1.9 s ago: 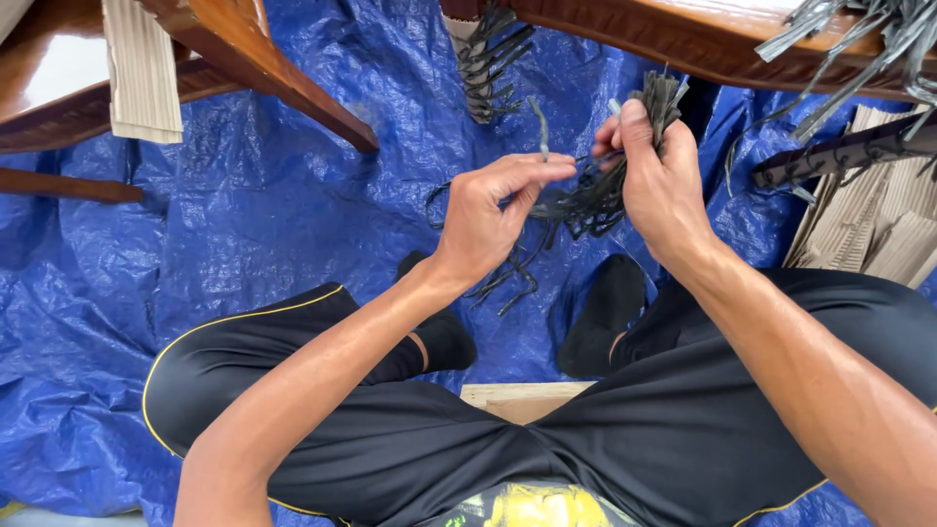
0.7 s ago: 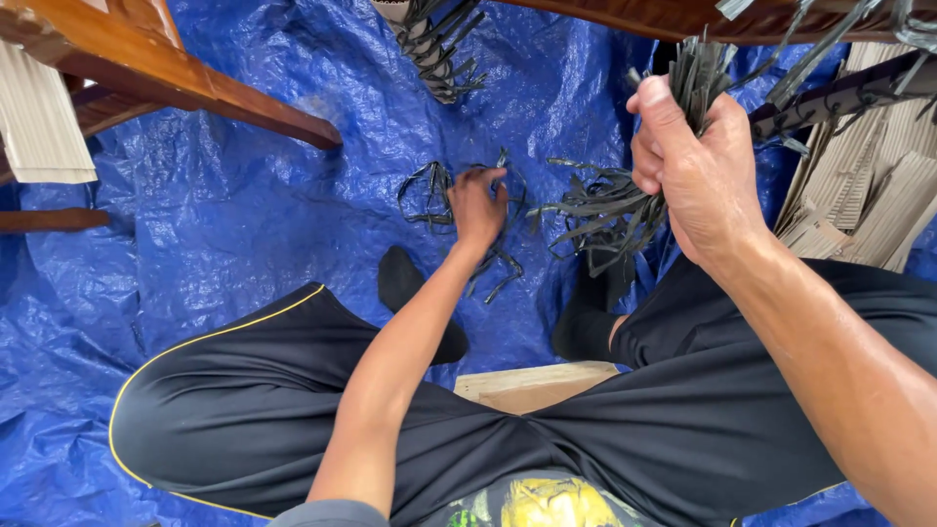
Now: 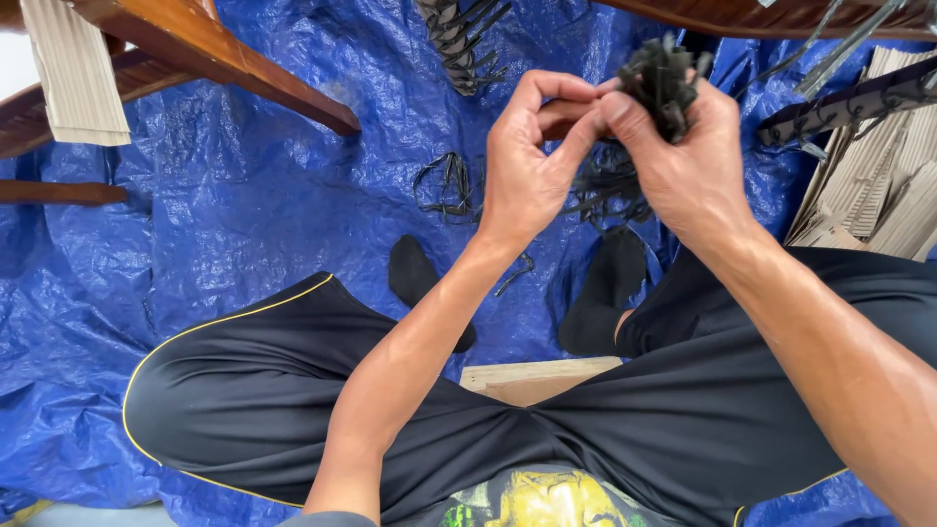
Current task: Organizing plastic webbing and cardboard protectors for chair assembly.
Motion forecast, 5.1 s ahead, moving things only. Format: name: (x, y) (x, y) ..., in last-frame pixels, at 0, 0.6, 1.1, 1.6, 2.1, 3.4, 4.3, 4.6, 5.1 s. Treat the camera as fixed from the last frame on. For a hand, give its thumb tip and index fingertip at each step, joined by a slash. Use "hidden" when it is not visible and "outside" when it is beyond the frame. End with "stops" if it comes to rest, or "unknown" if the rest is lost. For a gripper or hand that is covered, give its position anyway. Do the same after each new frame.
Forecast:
small bundle of dark plastic strips: (651, 124) (771, 138) (703, 169) (697, 146) (704, 147) (692, 134) (714, 149) (720, 144) (702, 153)
dark plastic strip: hidden (508, 173) (508, 173) (508, 173) (513, 190) (604, 184) hidden hidden hidden
left hand: (604, 114)/(591, 95) (571, 182)/(570, 164) (609, 175)/(622, 138) (605, 227)/(622, 209) (513, 221)/(519, 207) (595, 212)/(610, 201) (599, 176)/(580, 121) (590, 188)/(593, 176) (506, 159)/(515, 159)
right hand: (606, 103)/(608, 103) (776, 82)/(747, 148) (689, 107)/(689, 140) (717, 64)/(680, 105) (715, 76)/(695, 129) (679, 75)/(659, 112) (730, 68)/(706, 123) (743, 60)/(713, 109) (708, 66)/(682, 107)

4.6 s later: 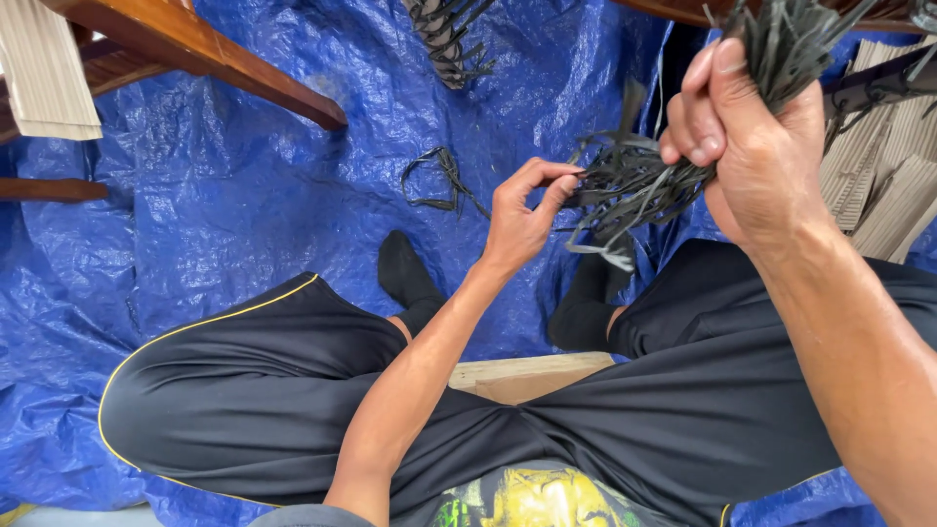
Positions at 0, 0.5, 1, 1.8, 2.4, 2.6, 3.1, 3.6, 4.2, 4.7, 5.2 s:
small bundle of dark plastic strips: (703, 139) (686, 149) (632, 180) (680, 141) (670, 150) (653, 152) (620, 178) (630, 158) (647, 154) (596, 161) (557, 164)
looped dark plastic strip: (426, 177) (426, 177) (426, 177) (426, 177) (426, 177) (426, 177) (426, 177) (426, 177) (433, 183) (483, 164) (486, 110)
dark plastic strip: (471, 198) (471, 198) (471, 198) (471, 198) (471, 198) (475, 242) (472, 176) hidden hidden hidden hidden
left hand: (577, 184)/(580, 172) (493, 155)/(501, 155) (596, 213)/(591, 212) (590, 221)/(581, 233) (501, 279)/(507, 277) (505, 268)/(514, 258) (502, 151)/(499, 124) (572, 213)/(592, 195) (485, 232)/(469, 201) (478, 170)/(480, 162) (431, 105)/(436, 93)
right hand: (725, 54)/(696, 104) (691, 61)/(666, 103) (589, 155)/(596, 154) (708, 57)/(684, 128) (676, 68)/(648, 124) (648, 80)/(629, 120) (584, 137)/(587, 147) (604, 111)/(600, 150) (652, 87)/(640, 140) (560, 143)/(589, 162) (533, 158)/(538, 158)

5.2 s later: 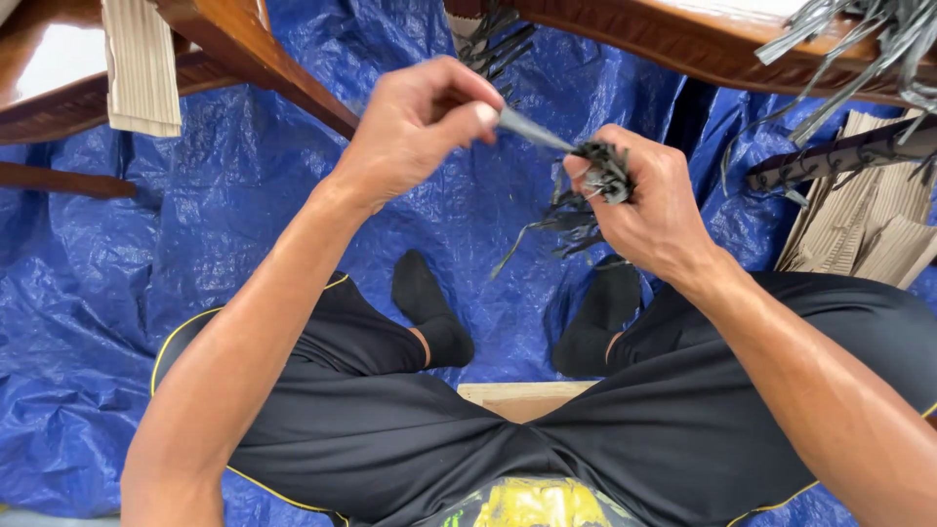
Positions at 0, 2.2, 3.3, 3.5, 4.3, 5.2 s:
large bundle of grey plastic strips: (867, 32) outside outside outside outside (704, 57)
left hand: (489, 122)/(493, 113) outside (728, 22)/outside outside outside (827, 109)/(765, 28)

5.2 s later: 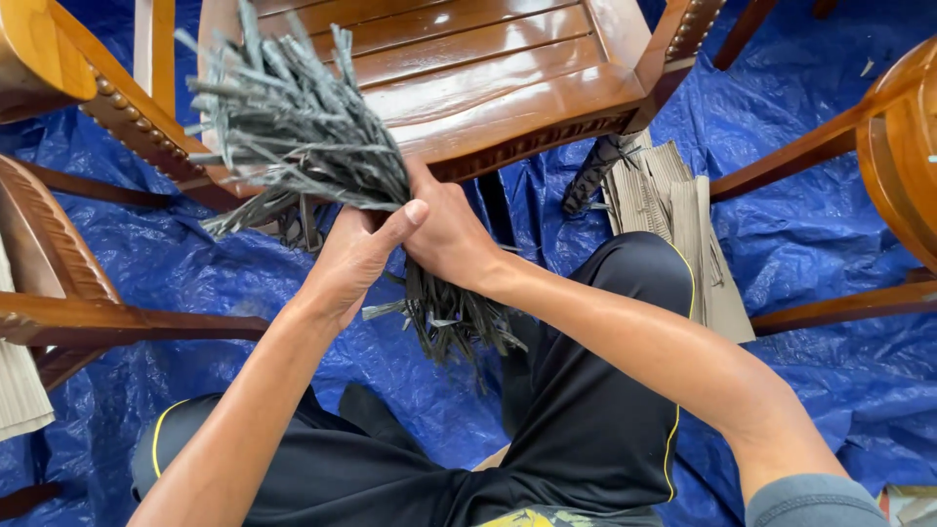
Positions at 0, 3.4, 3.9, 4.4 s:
large bundle of grey plastic strips: (373, 198) (512, 119) (844, 161) (843, 148)
left hand: (416, 208)/(405, 164) (607, 174)/(602, 174) outside/(892, 115) (868, 42)/(842, 75)

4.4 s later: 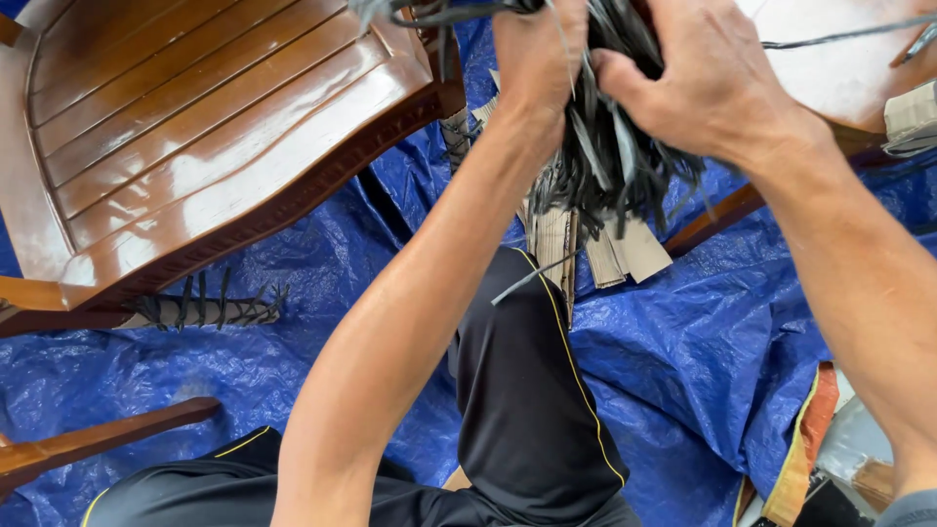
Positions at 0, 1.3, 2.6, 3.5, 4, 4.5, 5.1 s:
large bundle of grey plastic strips: (608, 81) hidden (135, 337) (208, 361) (264, 217) (273, 136) (239, 223)
short stack of corrugated cardboard pieces: (552, 249) (551, 265) (576, 200) (399, 82) outside stops
long stack of corrugated cardboard pieces: (608, 234) (608, 234) (608, 234) (608, 234) (572, 173) (560, 151) (549, 136)
right hand: (616, 58)/(633, 14) (546, 256)/(593, 243) (578, 203)/(582, 196) unknown

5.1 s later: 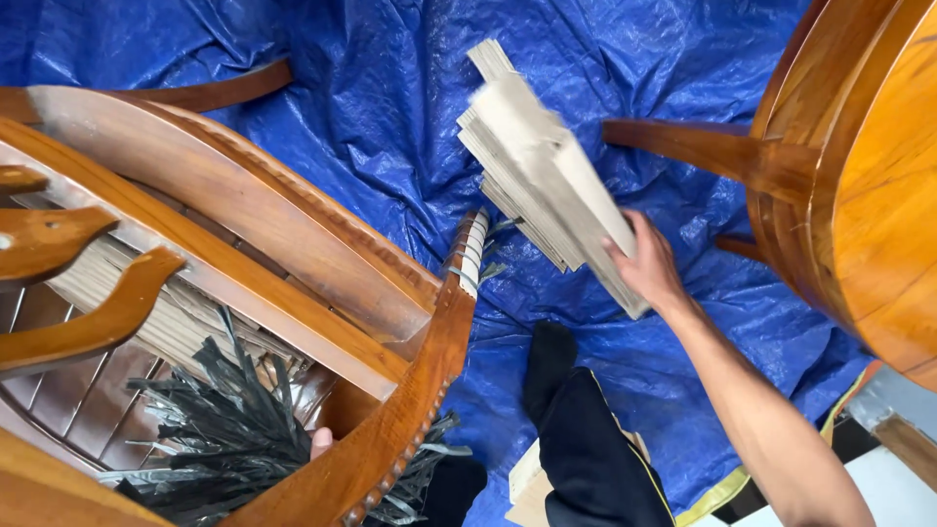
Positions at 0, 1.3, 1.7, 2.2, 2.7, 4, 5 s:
large bundle of grey plastic strips: (278, 446) (259, 424) outside outside hidden hidden hidden
long stack of corrugated cardboard pieces: (549, 173) (589, 290) (814, 470) hidden hidden hidden hidden
left hand: (317, 436)/(326, 434) (348, 400)/(348, 396) outside outside unknown
right hand: (604, 242)/(619, 214) (584, 319)/(592, 283) outside/(773, 447) unknown

